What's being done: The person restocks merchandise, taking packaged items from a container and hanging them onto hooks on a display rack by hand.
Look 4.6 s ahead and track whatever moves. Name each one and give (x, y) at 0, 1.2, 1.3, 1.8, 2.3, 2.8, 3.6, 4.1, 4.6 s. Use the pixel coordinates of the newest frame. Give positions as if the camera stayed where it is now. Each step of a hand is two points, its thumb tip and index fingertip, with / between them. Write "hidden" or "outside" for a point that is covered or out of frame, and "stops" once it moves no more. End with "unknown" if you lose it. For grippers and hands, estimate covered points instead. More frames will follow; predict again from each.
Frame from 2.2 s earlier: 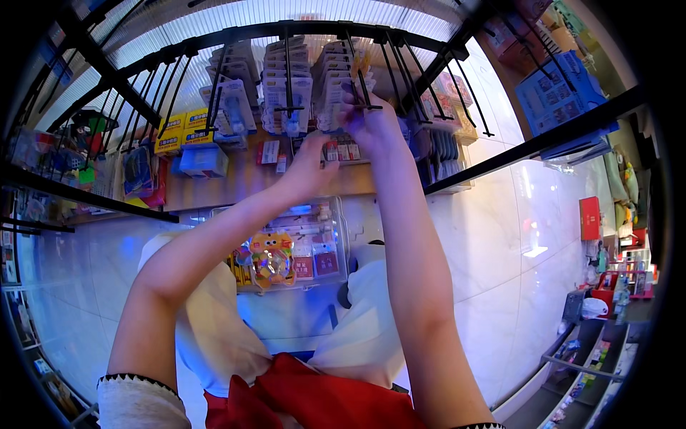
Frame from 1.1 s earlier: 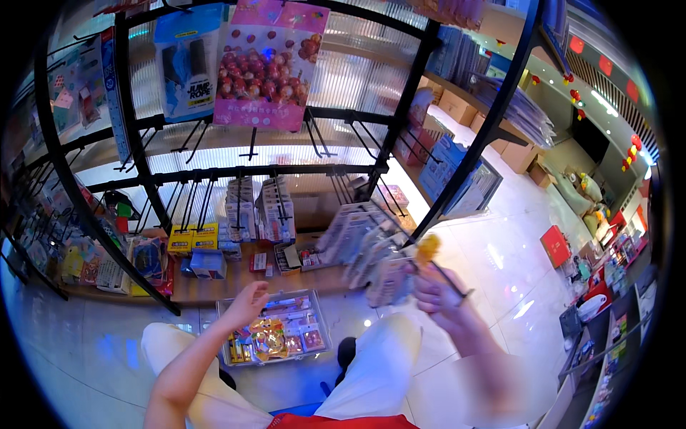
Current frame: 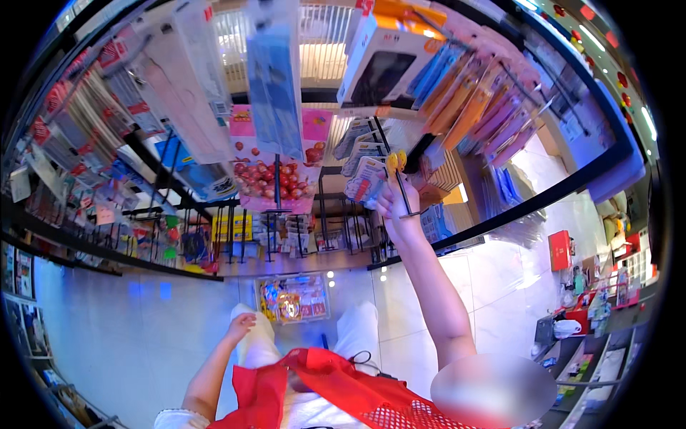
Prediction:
hook of white carded packs with yellow tag: (367, 163) (357, 174) (357, 170) (357, 184) (359, 184) (357, 188) (355, 178) (350, 178) (355, 173)
left hand: (251, 319)/(254, 315) (336, 270)/(347, 261) (350, 201)/(358, 186) (343, 182)/(342, 172) (333, 173)/(333, 158) (339, 173)/(341, 170) (324, 134)/(335, 134) (324, 125)/(329, 124) (325, 116)/(333, 121)
right hand: (390, 173)/(381, 174) (374, 181)/(365, 184) (382, 184)/(384, 176) (378, 186)/(376, 182) (390, 176)/(391, 166) (381, 174)/(380, 166) (384, 136)/(373, 134) (376, 126)/(367, 124) (379, 131)/(370, 125)

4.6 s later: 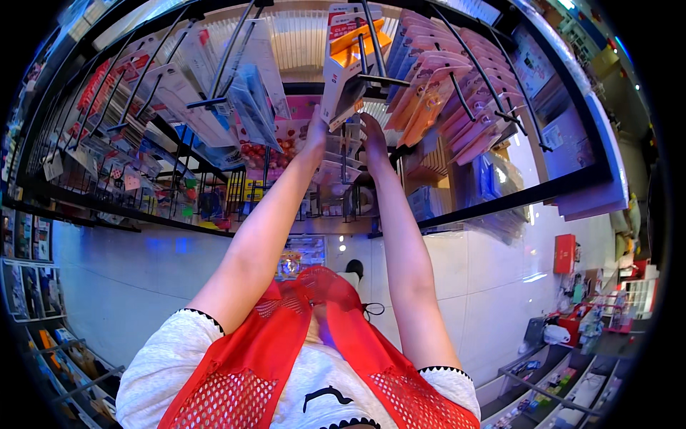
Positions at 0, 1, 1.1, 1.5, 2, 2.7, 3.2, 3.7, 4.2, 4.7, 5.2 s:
hook of bluish-white carded packs: hidden (282, 195) (282, 195) (282, 195) (278, 193) (268, 247) (376, 263) (407, 163) (387, 149) (392, 155) (399, 156)
left hand: (318, 103)/(328, 106) (247, 269)/(260, 264) (228, 277)/(240, 273) (222, 323)/(233, 320) (232, 312)/(239, 309) (199, 273)/(208, 270) (277, 261)/(287, 257) (355, 262)/(360, 252) (365, 253)/(370, 243) (387, 154)/(384, 139) (381, 183)/(386, 164)
right hand: (366, 118)/(361, 111) (297, 243)/(297, 247) (297, 230)/(297, 231) (287, 206)/(290, 209) (283, 202)/(287, 202) (290, 275)/(294, 275) (380, 294)/(383, 293) (409, 197)/(408, 194) (394, 154)/(391, 154) (398, 153)/(399, 153) (490, 76)/(457, 71)

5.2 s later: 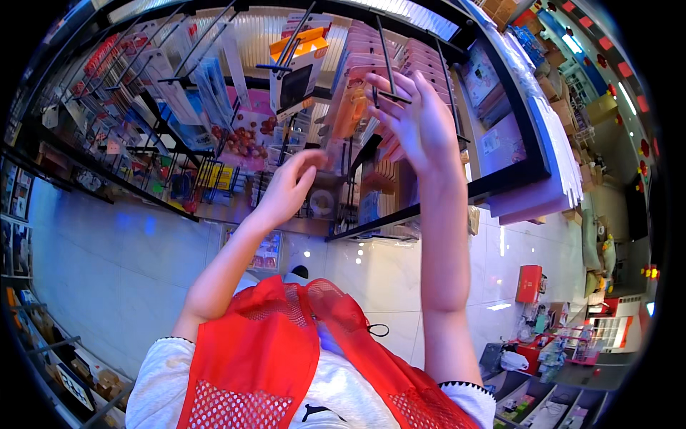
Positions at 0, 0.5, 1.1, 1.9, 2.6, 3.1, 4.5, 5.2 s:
hook of bluish-white carded packs: (334, 156) (334, 156) (334, 156) (342, 141) (340, 143) (337, 145) (337, 151) (334, 156)
hook of pink and orange carded packs: (359, 86) (368, 67) (417, 281) (376, 270) (374, 238) (375, 227) (371, 233) (373, 246)
left hand: (310, 168)/(319, 152) (224, 233)/(230, 221) (288, 215)/(302, 204) (332, 144)/(334, 136) (332, 167)/(334, 162) (334, 138)/(338, 135) (333, 143)/(329, 142) (335, 119)/(337, 120)
right hand: (413, 73)/(387, 71) (405, 50)/(390, 42) (488, 362)/(468, 352) (394, 324)/(392, 320) (383, 284)/(379, 278) (384, 273)/(381, 267) (380, 282)/(375, 274) (381, 290)/(377, 281)

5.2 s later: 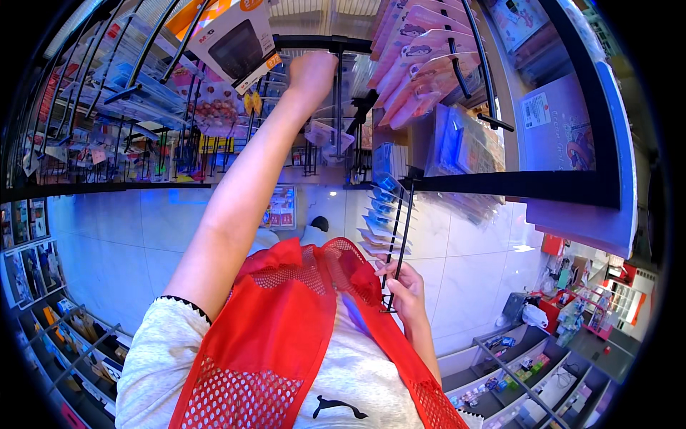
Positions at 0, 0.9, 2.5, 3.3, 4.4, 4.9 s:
hook of pink and orange carded packs: (384, 220) (388, 227) (321, 19) (314, 37) stops
hook of pink carded packs: (420, 64) (420, 64) (420, 64) (425, 55) (357, 283) (245, 256)
left hand: (323, 71)/(327, 71) (325, 59)/(327, 62) (196, 213)/(194, 192) (244, 227)/(247, 205) (315, 274)/(330, 262) (217, 266)/(220, 262)
right hand: (388, 281)/(385, 268) (387, 290)/(386, 277) outside (462, 45)/(461, 44) (402, 330)/(391, 324) (278, 285)/(273, 275)

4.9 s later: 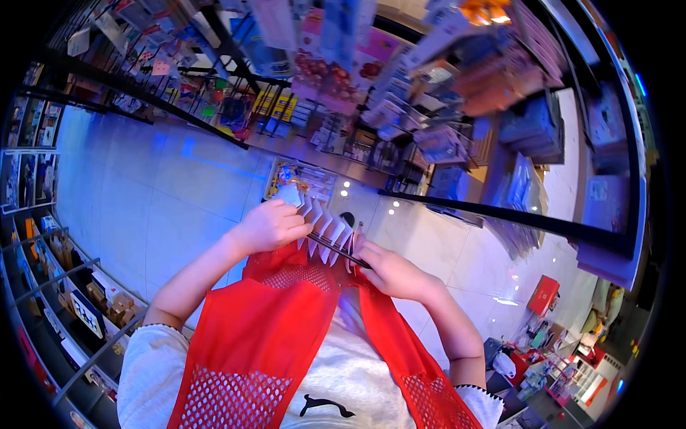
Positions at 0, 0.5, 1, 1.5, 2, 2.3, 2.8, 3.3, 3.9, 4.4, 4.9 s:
hook of white and red carded packs: (330, 134) (330, 134) (343, 121) (315, 176) (428, 250) (480, 215) (502, 141) (494, 139) (489, 135) (495, 140) (490, 136)
hook of pink carded packs: (325, 231) (266, 204) (262, 204) (251, 217) (275, 180) (322, 186) (358, 192) (356, 182) (349, 193) (346, 198) (348, 200)
left hand: (297, 233)/(303, 229) (232, 213)/(234, 208) (228, 211)/(229, 204) (207, 230)/(207, 224) (228, 190)/(230, 187) (300, 190)/(311, 190) (376, 203)/(390, 202) (371, 185)/(384, 183) (364, 195)/(373, 190) (358, 205)/(369, 200) (361, 210)/(372, 205)
right hand: (365, 270)/(359, 257) (342, 146)/(343, 148) (348, 131)/(347, 133) (328, 205)/(328, 202) (408, 274)/(406, 269) (464, 231)/(461, 217) (482, 149)/(476, 138) (487, 148)/(482, 150) (484, 146)/(489, 134) (488, 157)/(485, 161) (500, 132)/(487, 135)

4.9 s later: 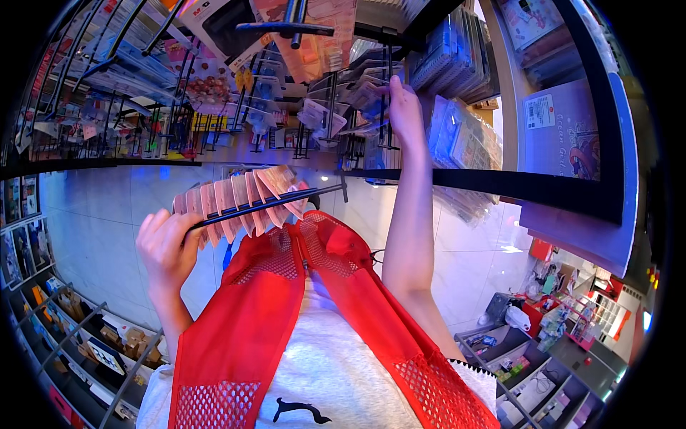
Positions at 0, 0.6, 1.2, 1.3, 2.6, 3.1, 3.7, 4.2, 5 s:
hook of white and red carded packs: (373, 88) (389, 80) stops
hook of pink carded packs: (240, 204) (228, 203) (228, 204) (230, 204) (229, 207) (224, 209) (226, 212) stops
left hand: (198, 223)/(195, 219) (193, 226)/(189, 222) (185, 225)/(182, 223) (187, 224)/(184, 221) (190, 230)/(187, 225) (189, 232)/(185, 228) unknown
right hand: (393, 78)/(384, 87) (348, 116)/(344, 108) (354, 67)/(349, 57) (351, 59)/(345, 48) (351, 71)/(347, 68) (350, 89)/(350, 87) (352, 99)/(353, 98) (346, 113)/(346, 111) (404, 131)/(398, 112)

